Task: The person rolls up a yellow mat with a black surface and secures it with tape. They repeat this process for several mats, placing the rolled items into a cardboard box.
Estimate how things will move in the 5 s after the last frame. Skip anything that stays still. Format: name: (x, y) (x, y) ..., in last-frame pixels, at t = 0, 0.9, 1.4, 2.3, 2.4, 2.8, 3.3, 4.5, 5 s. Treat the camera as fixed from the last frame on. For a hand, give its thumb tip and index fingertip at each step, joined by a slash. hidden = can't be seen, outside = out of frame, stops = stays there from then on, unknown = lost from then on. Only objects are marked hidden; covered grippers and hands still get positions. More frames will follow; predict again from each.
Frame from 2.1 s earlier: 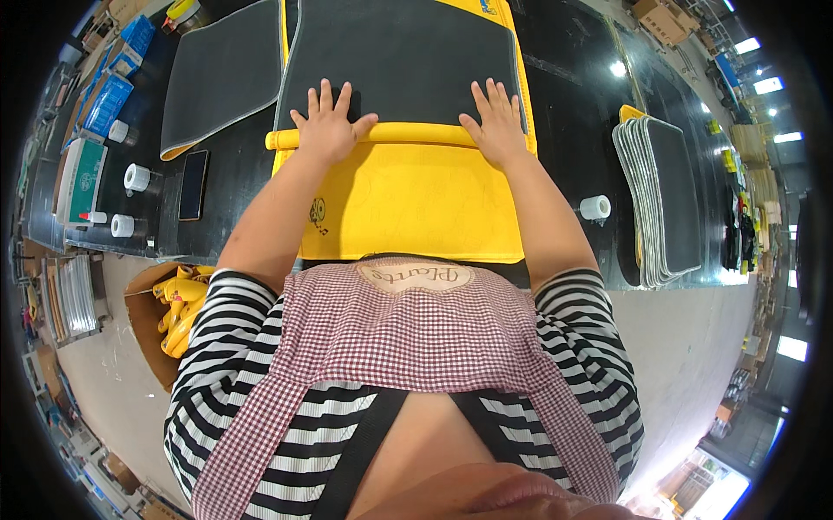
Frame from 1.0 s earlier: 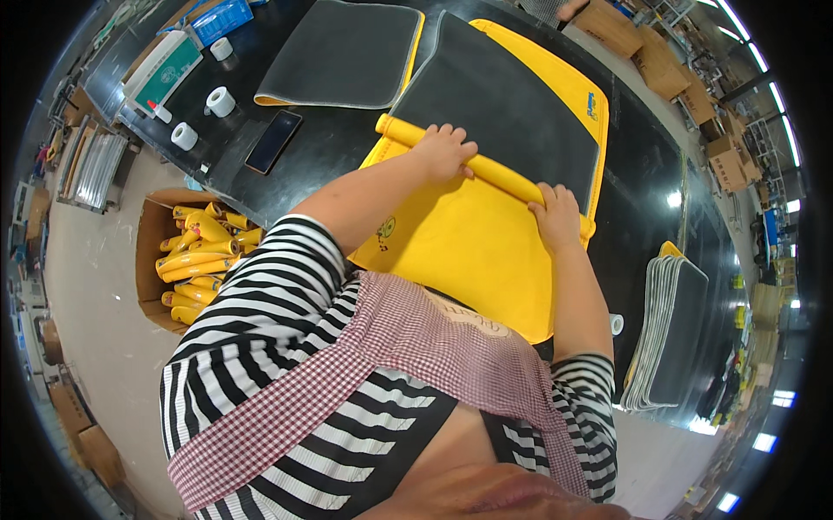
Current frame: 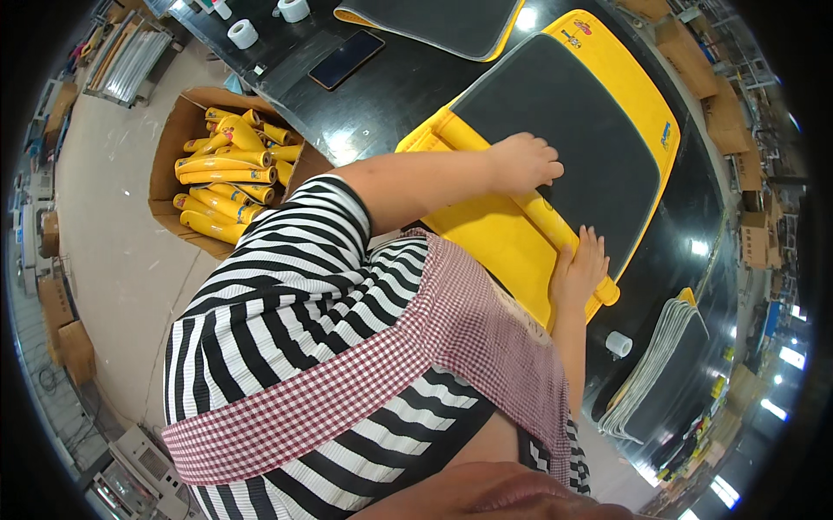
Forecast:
yellow mat with black backing: (553, 188) (576, 154) (518, 227) (538, 200) (550, 199) (570, 177) (539, 214) (523, 234) (520, 237)
roll of clear tape: (618, 343) (618, 343) (618, 343) (618, 343) (618, 343) (618, 343) (618, 343) (566, 263) (546, 255)
left hand: (539, 196)/(543, 180) (538, 150)/(543, 123) (435, 168)/(438, 143) (501, 182)/(518, 161) (518, 216)/(542, 189) (570, 181)/(574, 158) (515, 217)/(535, 192) (499, 256)/(530, 215) (551, 251)/(560, 245)
right hand: (567, 246)/(583, 228) (576, 192)/(600, 185) (573, 316)/(590, 307) (571, 249)/(593, 235) (587, 231)/(605, 220) (573, 210)/(601, 195) (547, 246)/(575, 227) (557, 260)/(571, 248) (532, 238)/(549, 220)

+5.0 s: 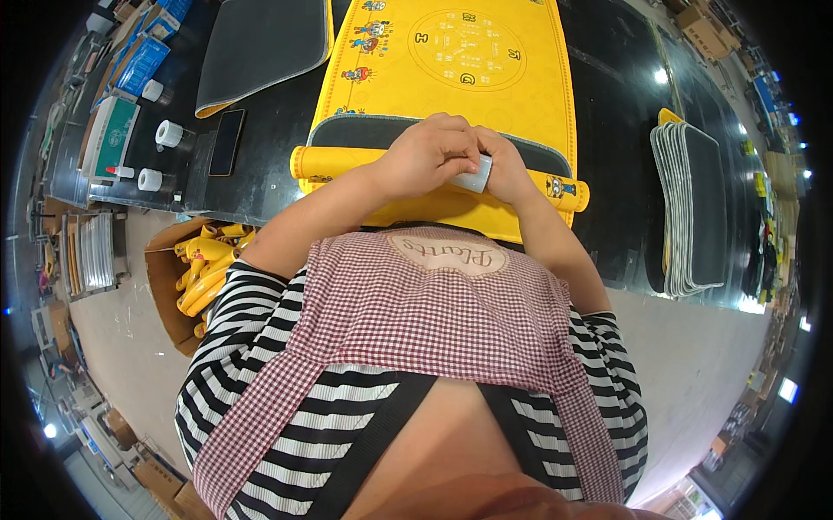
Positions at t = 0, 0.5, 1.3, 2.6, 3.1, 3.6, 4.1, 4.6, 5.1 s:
yellow mat with black backing: (436, 175) (425, 179) (429, 160) (442, 81) (443, 122) (450, 66) (419, 59) (181, 235) (190, 260)
roll of clear tape: (474, 173) (447, 221) (456, 145) (465, 86) (460, 158) (473, 39) (554, 168) (610, 207) (611, 212)
left hand: (469, 166)/(474, 155) (434, 129)/(430, 121) (421, 137)/(423, 126) (431, 99)/(433, 72) (427, 109)/(426, 89) (443, 87)/(439, 51) (424, 84)/(400, 66) (190, 222)/(157, 234) (200, 242)/(181, 254)
right hand: (449, 168)/(456, 142) (444, 204)/(462, 140) (460, 141)/(459, 102) (463, 98)/(459, 76) (455, 152)/(456, 125) (468, 54)/(465, 39) (548, 174)/(548, 158) (613, 207)/(608, 211) (618, 208)/(611, 216)

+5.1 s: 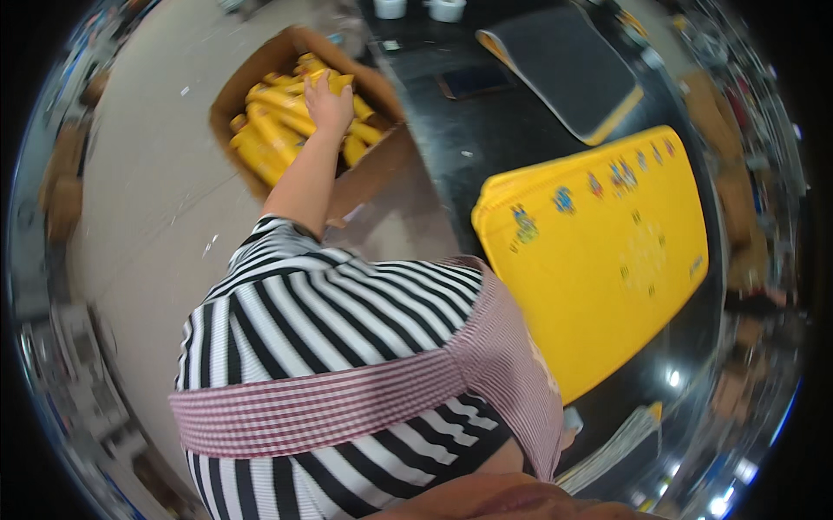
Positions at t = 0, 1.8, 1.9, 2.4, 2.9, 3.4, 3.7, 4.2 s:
yellow mat with black backing: (609, 260) (634, 221) (641, 242) (621, 256) (616, 252) (610, 255) (611, 256) (619, 255)
roll of clear tape: (571, 420) hidden hidden (587, 427) stops
left hand: (352, 91)/(329, 76) (573, 286)/(583, 265) (577, 279)/(587, 256) (519, 218)/(525, 224) (502, 223)/(510, 228) (504, 206)/(510, 209) (482, 227)/(492, 232) (549, 208)/(540, 194)
right hand: (576, 423)/(566, 422) (766, 196)/(762, 185) (775, 208)/(771, 195) (596, 376)/(608, 362) (604, 361)/(620, 353) (555, 384)/(579, 376) (561, 388)/(572, 385) (599, 393)/(604, 375)

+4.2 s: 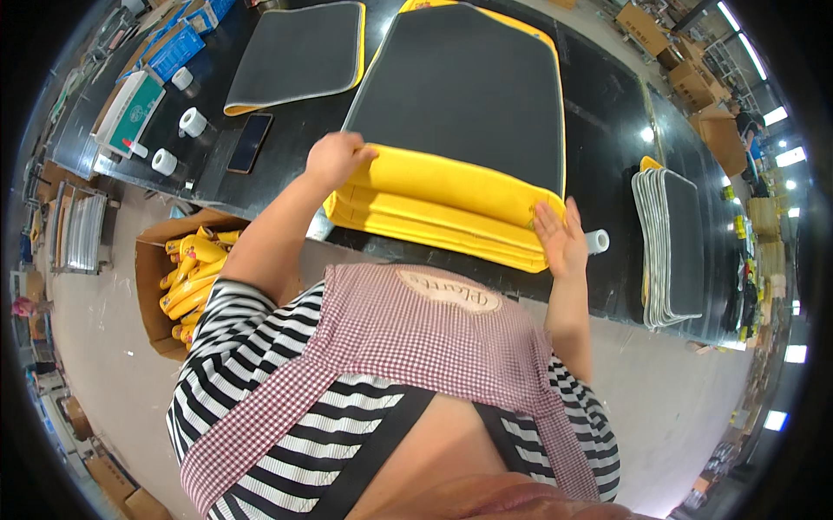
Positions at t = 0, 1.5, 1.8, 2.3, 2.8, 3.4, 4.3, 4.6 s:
yellow mat with black backing: (462, 117) (486, 131) (480, 123) (480, 114) (476, 112) (476, 111) (467, 113) (467, 109)
left hand: (372, 154)/(359, 154) (401, 218)/(409, 213) (406, 213)/(411, 210) (412, 208)/(404, 202) (387, 205)/(401, 199) (390, 203)/(368, 197) (376, 206)/(373, 200) (382, 181)/(377, 177)
right hand: (571, 211)/(559, 196) (473, 237)/(468, 229) (473, 229)/(469, 225) (479, 226)/(487, 222) (501, 239)/(487, 226) (502, 232)/(515, 230) (518, 243)/(520, 234) (523, 217)/(523, 210)

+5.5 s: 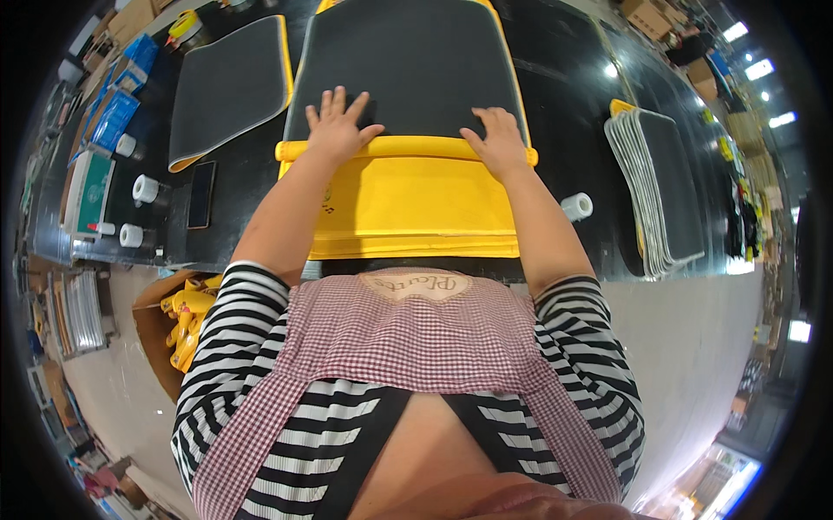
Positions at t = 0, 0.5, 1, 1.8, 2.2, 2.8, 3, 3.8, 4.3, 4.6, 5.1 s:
yellow mat with black backing: (406, 97) (405, 104) (407, 155) (402, 124) (407, 114) (407, 189) (413, 169) (408, 132) (410, 168) (408, 167) (412, 152)
left hand: (379, 127)/(364, 95) (381, 151)/(378, 133) (371, 221)/(360, 202) (395, 176)/(388, 135) (391, 150)/(385, 119) (393, 236)/(389, 190) (410, 214)/(404, 168) (301, 130)/(290, 127) (287, 181)/(280, 171) (288, 175)/(282, 168) (377, 195)/(386, 159)
right hand: (468, 132)/(476, 116) (474, 150)/(480, 135) (479, 212)/(485, 196) (465, 153)/(465, 130) (450, 143)/(464, 121) (443, 225)/(460, 194) (444, 180)/(460, 154) (498, 152)/(512, 140) (507, 199)/(514, 189) (509, 189)/(511, 183) (505, 149)/(512, 125)

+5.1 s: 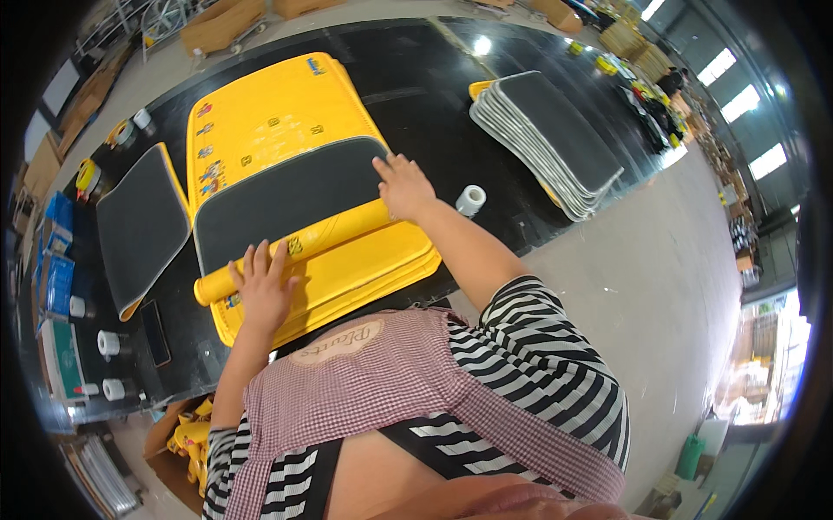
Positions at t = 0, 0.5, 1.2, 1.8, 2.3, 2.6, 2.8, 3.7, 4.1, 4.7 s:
yellow mat with black backing: (302, 227) (301, 209) (312, 268) (312, 249) (311, 225) (311, 226) (312, 225) (310, 274) (308, 279) (313, 285)
roll of clear tape: (470, 200) (470, 200) (470, 200) (470, 200) (470, 200) (470, 200) (471, 208) (321, 250) (321, 278) (330, 307)
left hand: (291, 278)/(283, 244) (287, 241)/(271, 215) (228, 296)/(218, 293) (218, 265)/(206, 259) (319, 249)/(309, 209) (308, 250)/(300, 212) (310, 247)/(304, 211) (323, 267)/(295, 229) (327, 248)/(325, 246) (278, 266)/(274, 258)
right hand: (381, 184)/(379, 160) (337, 218)/(343, 183) (424, 233)/(421, 211) (411, 205)/(412, 186) (439, 141)/(437, 134) (479, 183)/(473, 173) (481, 197)/(482, 197) (326, 236)/(324, 244) (321, 270)/(309, 236) (340, 284)/(315, 236)

